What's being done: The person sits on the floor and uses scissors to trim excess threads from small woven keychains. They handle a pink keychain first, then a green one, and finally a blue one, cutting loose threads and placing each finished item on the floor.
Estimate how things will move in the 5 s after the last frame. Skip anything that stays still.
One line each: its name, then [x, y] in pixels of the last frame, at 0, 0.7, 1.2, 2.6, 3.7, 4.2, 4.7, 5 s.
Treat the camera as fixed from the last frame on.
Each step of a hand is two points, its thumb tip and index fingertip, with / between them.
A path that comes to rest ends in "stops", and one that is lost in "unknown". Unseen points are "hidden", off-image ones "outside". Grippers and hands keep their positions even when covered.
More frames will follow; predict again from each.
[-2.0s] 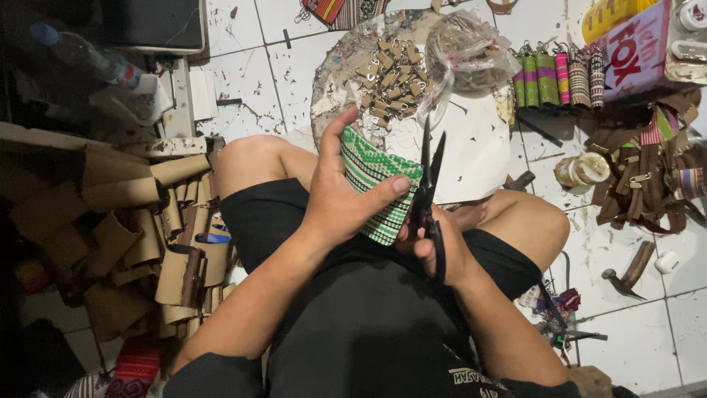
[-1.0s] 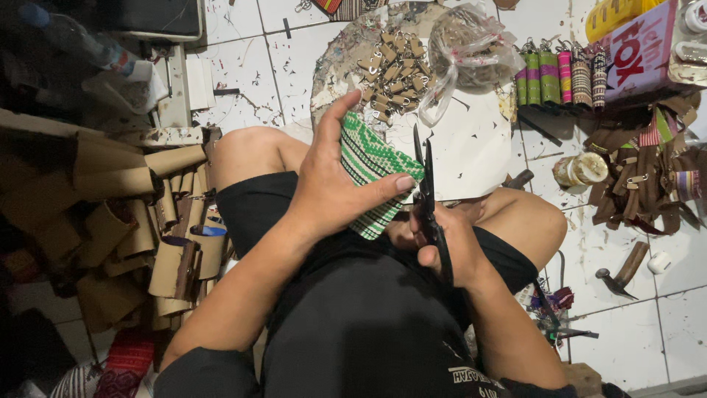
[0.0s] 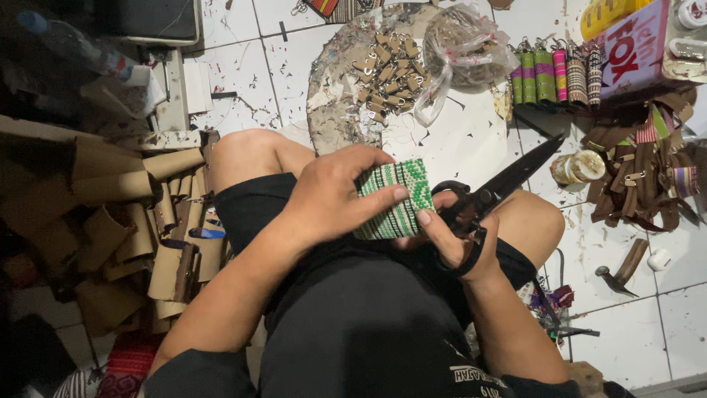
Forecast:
green and white woven keychain: [395, 200] [379, 206] [371, 192] [333, 180] [381, 199] [389, 216] [358, 181] [361, 175]
black scissors: [481, 201] [423, 211] [413, 201] [424, 173] stops
left hand: [399, 190]/[392, 160] [391, 186]/[389, 169] [382, 178]/[379, 160] [345, 142]/[368, 121] [339, 170]/[403, 175] [353, 185]/[418, 195] [317, 169]/[370, 133] [336, 190]/[364, 124]
right hand: [416, 211]/[430, 198] [414, 254]/[405, 234] [409, 250]/[401, 229] [367, 204]/[368, 193] [440, 180]/[442, 170] [429, 149]/[435, 136] [411, 221]/[429, 186] [374, 286]/[418, 171]

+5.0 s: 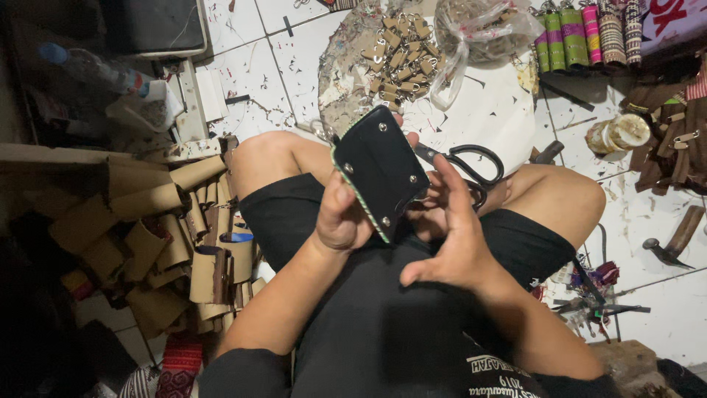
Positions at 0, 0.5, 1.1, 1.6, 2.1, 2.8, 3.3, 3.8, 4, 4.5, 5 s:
green and white woven keychain: [379, 171] [386, 173] [390, 183] [395, 182] [393, 181] [398, 184] [403, 181] [418, 211] [417, 212] [411, 189] [393, 187]
left hand: [354, 190]/[377, 118] [375, 197]/[368, 179] [390, 177]/[387, 168] [384, 176]/[383, 161] [377, 180]/[378, 166] [394, 167]/[389, 158] [390, 154]/[392, 140] [415, 196]/[407, 177] [417, 195]/[410, 182] [398, 158]/[397, 153] [407, 147]/[401, 148]
right hand: [401, 282]/[438, 159] [411, 216]/[431, 173] [413, 215]/[426, 197] [413, 209]/[425, 198] [412, 205]/[424, 194] [412, 215]/[422, 203] [413, 203]/[412, 200] [424, 192]/[431, 175] [422, 189]/[424, 178] [438, 175]/[418, 168] [405, 199]/[407, 195]

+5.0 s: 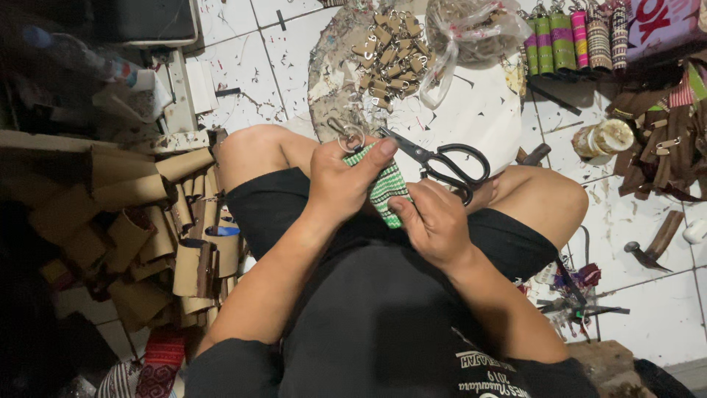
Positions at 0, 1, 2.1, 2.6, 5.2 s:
green and white woven keychain: [382, 185] [396, 169] [637, 43] [487, 48] [521, 47]
blue woven keychain with red stripe: hidden hidden outside outside [223, 9]
left hand: [397, 146]/[391, 146] [364, 114]/[385, 119] [286, 138]/[254, 123] [290, 132]/[263, 122] [226, 29]/[219, 23]
right hand: [394, 197]/[396, 193] [415, 200]/[409, 202] [580, 87]/[578, 88] [468, 80]/[464, 89] [530, 175]/[547, 172]

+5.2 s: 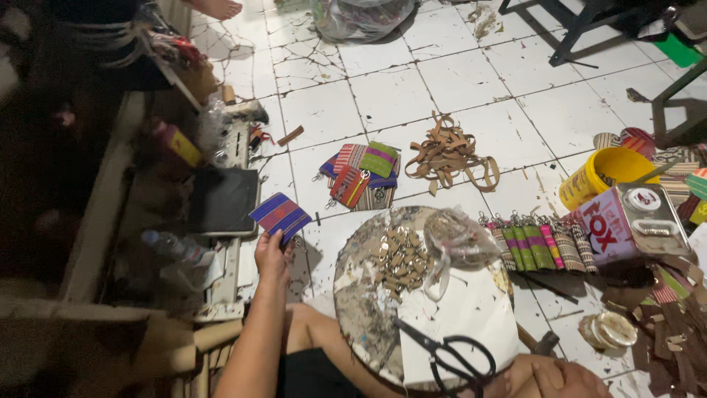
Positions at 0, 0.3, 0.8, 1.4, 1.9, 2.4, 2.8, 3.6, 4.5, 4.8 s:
blue woven keychain with red stripe: [281, 218] [261, 241] [343, 302] outside stops
left hand: [280, 231]/[276, 227] [264, 269]/[258, 256] [315, 340]/[313, 321] outside/[294, 368] [411, 304]/[384, 242] [426, 298]/[414, 235] [406, 280]/[397, 243] [314, 308]/[306, 287] [246, 273]/[232, 270] [208, 279]/[209, 277]
right hand: [537, 364]/[555, 360] [543, 371]/[559, 366] [459, 383]/[465, 364] [442, 330]/[459, 306] [432, 260]/[466, 229] [435, 259]/[483, 231] [468, 279]/[507, 262] [448, 303]/[450, 306] [346, 333]/[350, 336] [341, 324]/[343, 328]

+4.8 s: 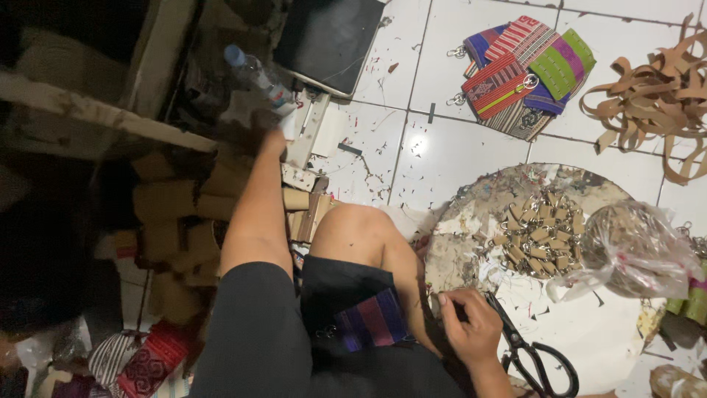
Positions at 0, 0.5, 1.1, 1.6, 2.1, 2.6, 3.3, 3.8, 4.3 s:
crumpled white tissue: [271, 115] [277, 122] [370, 293] [378, 337] [424, 313] [439, 284] [461, 242] [458, 214] [375, 206]
left hand: [283, 127]/[284, 124] [259, 117]/[248, 101] [337, 277]/[335, 265] [399, 378]/[400, 383] [400, 287]/[401, 277] [427, 256]/[428, 248] [460, 208]/[457, 197] [454, 191]/[453, 182] [377, 175]/[376, 165]
right hand: [445, 296]/[445, 299] [444, 296]/[445, 300] [406, 287]/[409, 279] [393, 295]/[394, 287] [424, 311]/[438, 283] [458, 251]/[458, 252] [471, 223]/[483, 213] [474, 194]/[476, 177] [438, 258]/[448, 238]

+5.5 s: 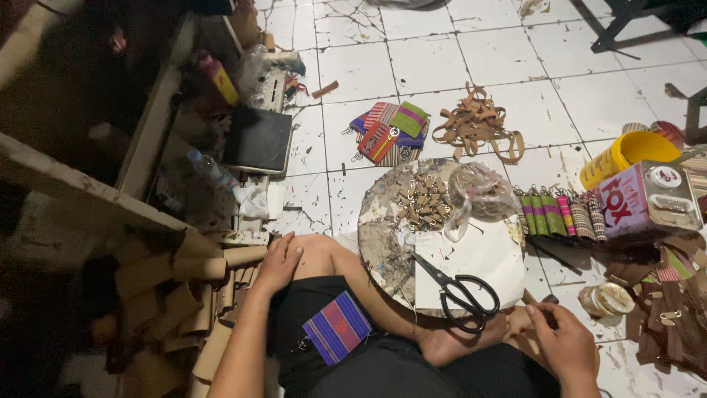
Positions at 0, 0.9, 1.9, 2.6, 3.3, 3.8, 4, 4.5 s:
blue woven keychain with red stripe: [337, 327] [337, 327] [338, 268] [410, 259] [410, 284] [361, 290] [333, 305] [333, 305]
left hand: [298, 249]/[293, 234] [328, 250]/[325, 232] [331, 246]/[335, 240] [376, 240]/[382, 223] [398, 228]/[408, 235] [359, 255]/[363, 241] [330, 266]/[327, 254] [256, 193]/[255, 197]
right hand: [532, 311]/[535, 311] [464, 308]/[465, 282] [462, 287]/[472, 269] [438, 269]/[434, 264] [430, 282]/[427, 275] [420, 278]/[422, 265] [460, 281]/[473, 263] [481, 242]/[485, 236]

